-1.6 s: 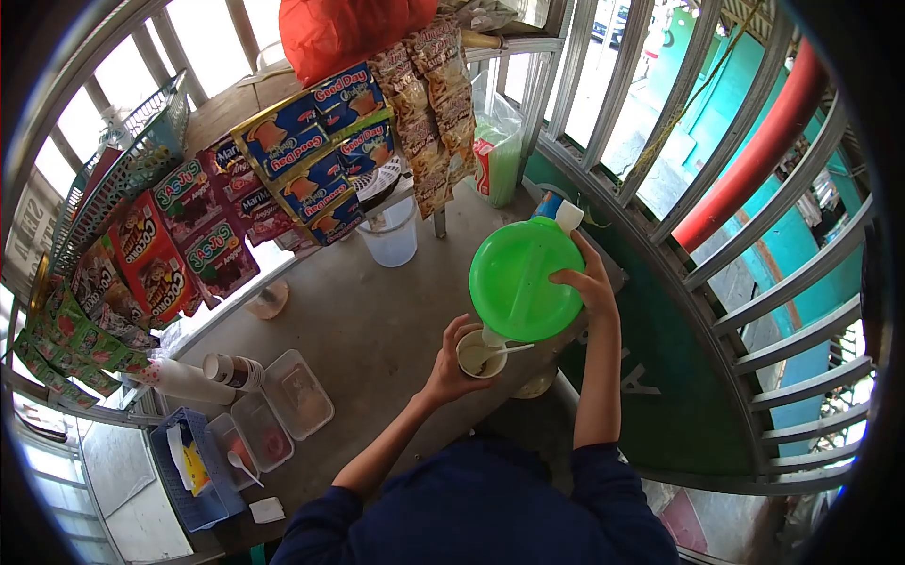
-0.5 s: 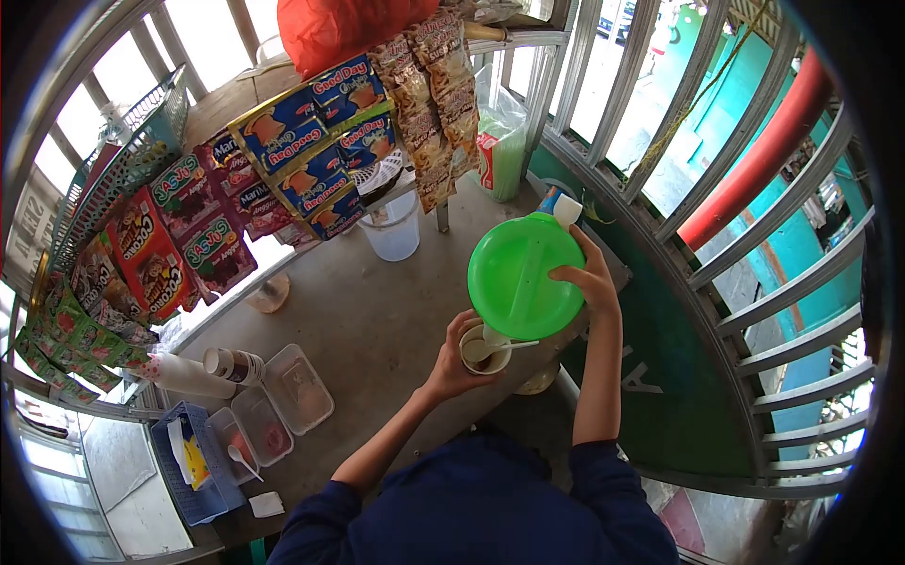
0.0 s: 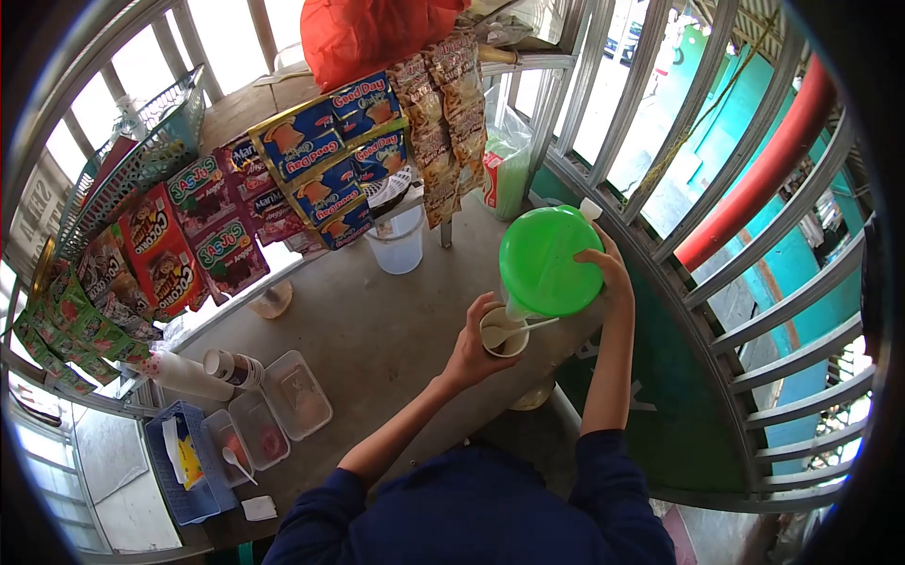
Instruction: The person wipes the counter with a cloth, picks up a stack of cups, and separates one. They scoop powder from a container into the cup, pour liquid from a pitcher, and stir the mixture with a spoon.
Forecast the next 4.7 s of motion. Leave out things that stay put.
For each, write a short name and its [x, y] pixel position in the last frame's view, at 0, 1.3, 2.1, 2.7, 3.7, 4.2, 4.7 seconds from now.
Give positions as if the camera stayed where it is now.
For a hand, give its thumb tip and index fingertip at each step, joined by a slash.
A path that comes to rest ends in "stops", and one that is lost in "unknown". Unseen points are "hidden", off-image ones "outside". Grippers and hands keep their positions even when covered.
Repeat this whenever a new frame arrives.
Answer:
paper cup: [503, 333] [374, 413] [366, 417] [372, 416] stops
white plastic spoon: [529, 328] [377, 412] [362, 417] [361, 411] [365, 410] stops
left hand: [522, 357]/[490, 292] [396, 424]/[352, 387] [383, 424]/[352, 394] [383, 424]/[355, 398] stops
right hand: [576, 255]/[577, 219] [386, 408]/[382, 397] [372, 420]/[372, 418] [371, 413]/[373, 416] [375, 409]/[377, 412] [377, 409]/[377, 411] [383, 400]/[383, 402]

